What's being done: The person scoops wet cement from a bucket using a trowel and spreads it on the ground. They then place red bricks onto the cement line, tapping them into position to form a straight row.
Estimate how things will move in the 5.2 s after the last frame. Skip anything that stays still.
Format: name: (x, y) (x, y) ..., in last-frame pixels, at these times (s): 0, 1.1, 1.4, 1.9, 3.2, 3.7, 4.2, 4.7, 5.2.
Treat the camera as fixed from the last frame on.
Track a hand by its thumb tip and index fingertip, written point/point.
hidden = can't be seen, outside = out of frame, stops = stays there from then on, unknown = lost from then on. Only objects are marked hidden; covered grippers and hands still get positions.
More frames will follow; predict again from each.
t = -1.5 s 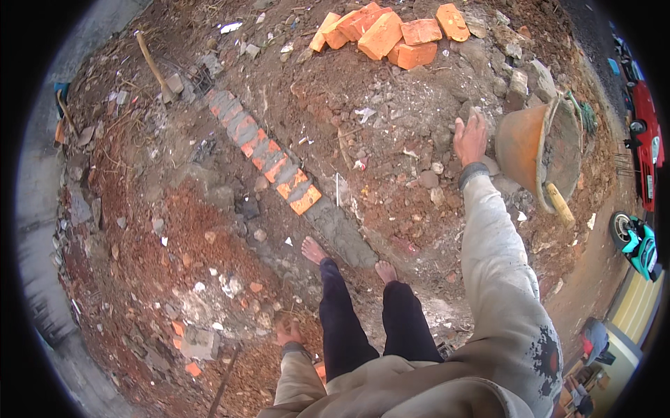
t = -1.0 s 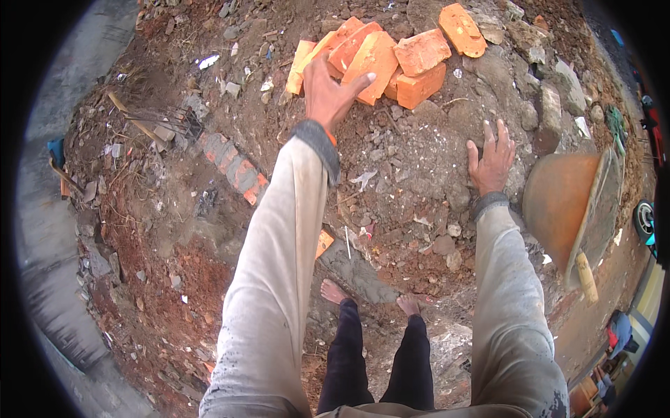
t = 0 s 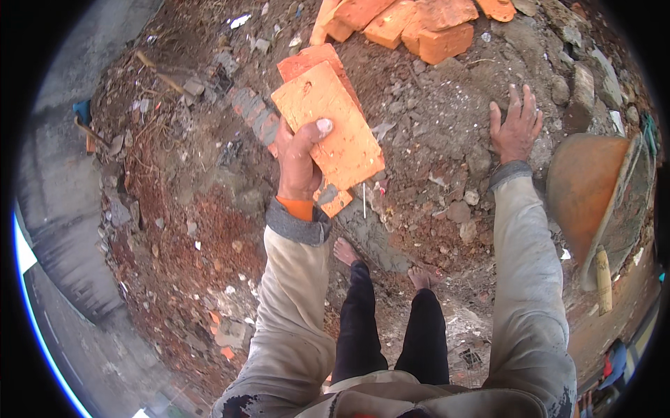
light orange brick: (330, 125) (368, 241) (352, 223) (352, 220) (346, 226) (347, 225) (349, 221) stops
reddish orange brick: (312, 67) (369, 290) (368, 289) (372, 267) (370, 268) (365, 223) (364, 217) (359, 215) (352, 211)
left hand: (326, 123)/(323, 98) (367, 289)/(364, 283) (366, 287)/(363, 280) (367, 273)/(373, 259) (363, 268)/(365, 261) (353, 225)/(337, 218) (357, 219)/(342, 210) (357, 219)/(343, 210) (355, 219)/(341, 216)
right hand: (496, 102)/(514, 85) (376, 240)/(377, 222) (366, 220)/(354, 205) (365, 218)/(353, 202) (369, 277)/(371, 261) (370, 233)/(363, 218) (371, 226)/(364, 213) (366, 221)/(359, 206) (354, 219)/(359, 207)

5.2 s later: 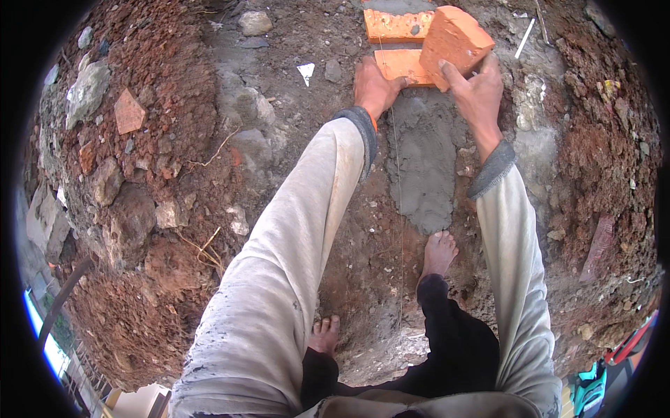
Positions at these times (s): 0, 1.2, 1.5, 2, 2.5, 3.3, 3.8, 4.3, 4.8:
reddish orange brick: (455, 47) (432, 119) (417, 111) stops
left hand: (406, 85)/(376, 67) (394, 136)/(397, 142) (396, 146)/(384, 133) (401, 133)/(381, 95) (399, 134)/(382, 97) (387, 128)/(380, 96) (387, 129)/(381, 96) (385, 129)/(377, 98) (379, 128)/(372, 98)
right hand: (445, 64)/(469, 54) (440, 120)/(444, 120) (440, 136)/(457, 118) (430, 137)/(434, 104) (431, 134)/(430, 103) (440, 128)/(450, 104) (438, 128)/(451, 103) (435, 129)/(446, 106) (432, 128)/(443, 104)

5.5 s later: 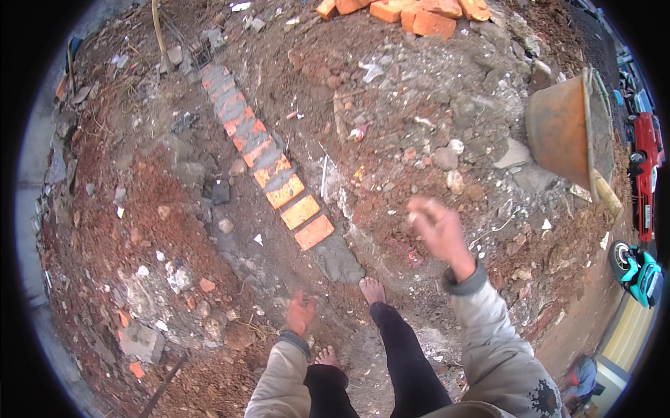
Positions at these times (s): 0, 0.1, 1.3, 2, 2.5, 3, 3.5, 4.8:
deep orange brick: (433, 25) (433, 25) hidden (445, 13) (356, 129) (331, 300) (332, 250) (325, 252)
pale mottled orange brick: (442, 6) (442, 6) hidden outside (314, 80) (300, 284) (302, 305) (349, 307)
right hand: (410, 216)/(409, 203) (440, 162)/(439, 149) (470, 69)/(494, 52) (465, 76)/(488, 61) (482, 62)/(506, 50) (338, 287)/(323, 289) (341, 261)/(343, 238) (340, 251)/(321, 240)

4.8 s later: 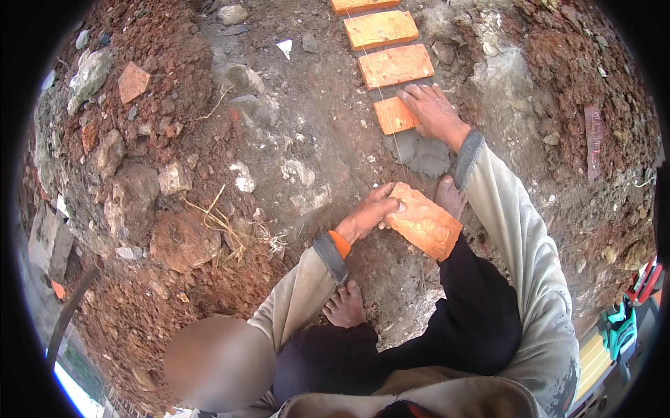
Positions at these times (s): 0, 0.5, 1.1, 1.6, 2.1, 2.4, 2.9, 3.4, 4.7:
pale mottled orange brick: (423, 220) (416, 206) (474, 102) (456, 106) (462, 105) (463, 104) (459, 102) (468, 96) (509, 160)
small orange brick chip: hidden hidden hidden hidden hidden hidden (424, 133) (424, 133) (455, 177)
left hand: (402, 207)/(408, 191) (399, 198)/(402, 170) (406, 125)/(373, 102) (406, 127)/(371, 99) (390, 139)/(371, 97) (398, 138)/(380, 96) (386, 133)/(379, 96) (406, 122)/(367, 98) (444, 178)/(451, 160)
right hand: (422, 122)/(401, 92) (432, 181)/(428, 153) (458, 117)/(483, 105) (443, 124)/(468, 111) (449, 122)/(474, 109) (451, 121)/(475, 111) (448, 120)/(471, 110) (455, 112)/(479, 102) (548, 174)/(488, 134)

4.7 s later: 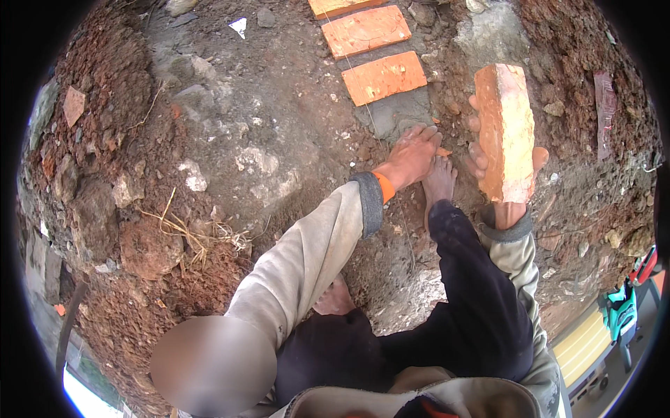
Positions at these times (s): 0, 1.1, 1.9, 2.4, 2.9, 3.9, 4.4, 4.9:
pale mottled orange brick: (504, 133) (427, 105) (401, 153) (413, 131) (397, 128) (401, 124) (402, 129) (398, 124)
left hand: (431, 153)/(438, 132) (385, 98)/(342, 70) (397, 143)/(392, 144) (388, 152)/(385, 148) (392, 163)/(391, 155) (380, 158)/(355, 120) (376, 152)/(359, 114) (373, 152)/(360, 113)
right hand: (551, 152)/(478, 102) (440, 103)/(427, 91) (424, 178)/(421, 124) (434, 147)/(422, 107) (418, 130)/(395, 109) (431, 129)/(417, 96) (428, 127)/(415, 100) (407, 90)/(425, 49)

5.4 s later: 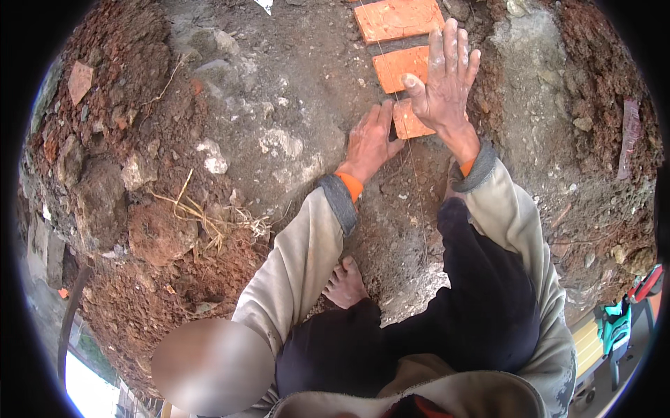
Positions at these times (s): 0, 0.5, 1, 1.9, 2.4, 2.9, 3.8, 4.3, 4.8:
pale mottled orange brick: (417, 118) (417, 118) (417, 118) (417, 118) (417, 118) (417, 118) (430, 115) stops
trowel with wooden handle: hidden hidden hidden hidden hidden (555, 227) (458, 140) (459, 141) (464, 147)
left hand: (398, 143)/(389, 103) (407, 142)/(396, 101) (410, 141)/(399, 98) (313, 296)/(299, 268) (363, 301)/(332, 261) (427, 202)/(378, 184) (420, 122)/(391, 129) stops

